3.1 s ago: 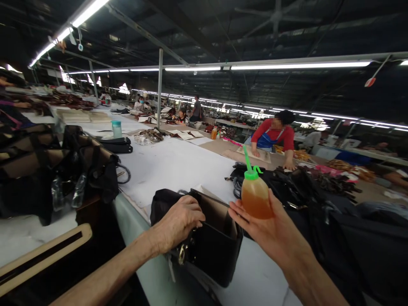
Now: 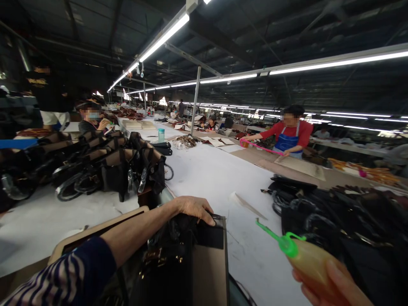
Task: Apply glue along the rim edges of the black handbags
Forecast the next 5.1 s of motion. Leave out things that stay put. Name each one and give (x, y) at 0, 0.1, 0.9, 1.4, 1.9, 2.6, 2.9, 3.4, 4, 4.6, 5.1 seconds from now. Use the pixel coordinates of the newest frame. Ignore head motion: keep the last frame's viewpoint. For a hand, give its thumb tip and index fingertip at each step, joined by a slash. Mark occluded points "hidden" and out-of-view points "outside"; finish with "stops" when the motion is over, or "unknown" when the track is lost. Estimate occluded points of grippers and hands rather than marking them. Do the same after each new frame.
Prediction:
black handbag with tan lining: (182, 265) (184, 271) (183, 281) (181, 283) (182, 283) (185, 284) (187, 284) (186, 279) stops
glue squeeze bottle with green nozzle: hidden (317, 266) (288, 246) (284, 247) (282, 256) (297, 262) (296, 266) (288, 259) (295, 256) (287, 254) (287, 257)
left hand: (214, 226)/(209, 226) (215, 229)/(210, 228) (219, 239)/(211, 238) (217, 240)/(210, 239) (219, 240)/(212, 240) stops

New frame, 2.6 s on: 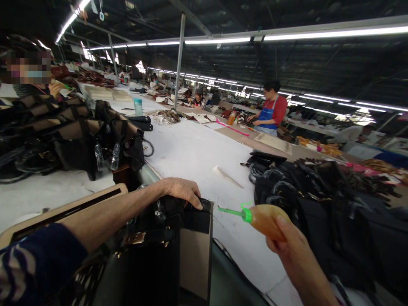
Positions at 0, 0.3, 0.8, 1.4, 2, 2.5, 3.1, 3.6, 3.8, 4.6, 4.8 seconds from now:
glue squeeze bottle with green nozzle: (267, 221) (265, 224) (260, 220) (267, 217) (260, 217) (260, 219) (259, 224) (257, 234) (258, 239) (254, 262) (254, 267)
right hand: (276, 215)/(265, 212) (273, 211)/(257, 212) (266, 218)/(259, 211) (268, 217)/(273, 202) (261, 219)/(269, 200) (259, 221)/(267, 203) (259, 225)/(265, 206) (257, 235)/(263, 214) (257, 242)/(262, 219) (255, 264)/(259, 239) (254, 269)/(258, 244)

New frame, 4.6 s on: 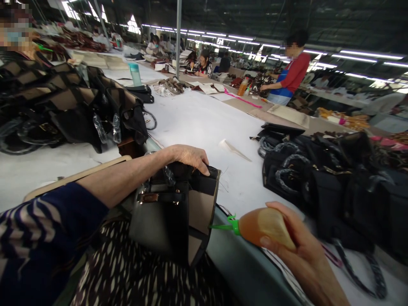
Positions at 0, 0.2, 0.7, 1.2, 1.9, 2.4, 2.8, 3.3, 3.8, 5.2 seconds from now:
black handbag with tan lining: (175, 213) (176, 213) (181, 209) (191, 191) (207, 165) (209, 167) (207, 171) (206, 169) (205, 172) (195, 196)
glue squeeze bottle with green nozzle: (261, 228) (261, 232) (259, 238) (266, 230) (268, 200) (264, 200) (259, 200) (265, 201) (260, 200) (263, 213)
left hand: (208, 175)/(200, 175) (207, 175)/(199, 175) (209, 173)/(200, 170) (217, 160)/(209, 160) (226, 153)/(234, 150) (231, 158)/(236, 154) (228, 170)/(234, 162) (227, 168)/(227, 160) (225, 171)/(225, 164) (215, 193)/(218, 190)
right hand: (263, 229)/(268, 208) (262, 234)/(267, 212) (259, 241)/(263, 217) (267, 227)/(269, 212) (271, 197)/(268, 194) (268, 198)/(268, 193) (260, 199)/(265, 190) (268, 198)/(269, 193) (263, 198)/(265, 192) (264, 208)/(264, 205)

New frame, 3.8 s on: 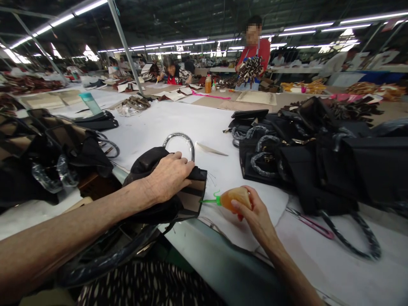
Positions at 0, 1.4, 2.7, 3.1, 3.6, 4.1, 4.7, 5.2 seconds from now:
black handbag with tan lining: (164, 191) (153, 227) (151, 235) (150, 235) (149, 232) (148, 232) (150, 230) (151, 221)
glue squeeze bottle with green nozzle: (235, 200) (237, 215) (232, 236) (232, 242) (230, 252) (233, 253) (232, 267) (226, 268)
left hand: (188, 181)/(186, 174) (179, 213)/(181, 208) (179, 219)/(177, 212) (179, 218)/(179, 211) (179, 217)/(179, 211) (180, 218)/(179, 209) (180, 215)/(178, 208) (181, 206)/(176, 199)
right hand: (234, 198)/(240, 188) (234, 210)/(238, 204) (229, 232)/(230, 222) (229, 238)/(228, 228) (228, 248)/(226, 236) (231, 247)/(227, 241) (229, 258)/(222, 251) (227, 256)/(217, 258)

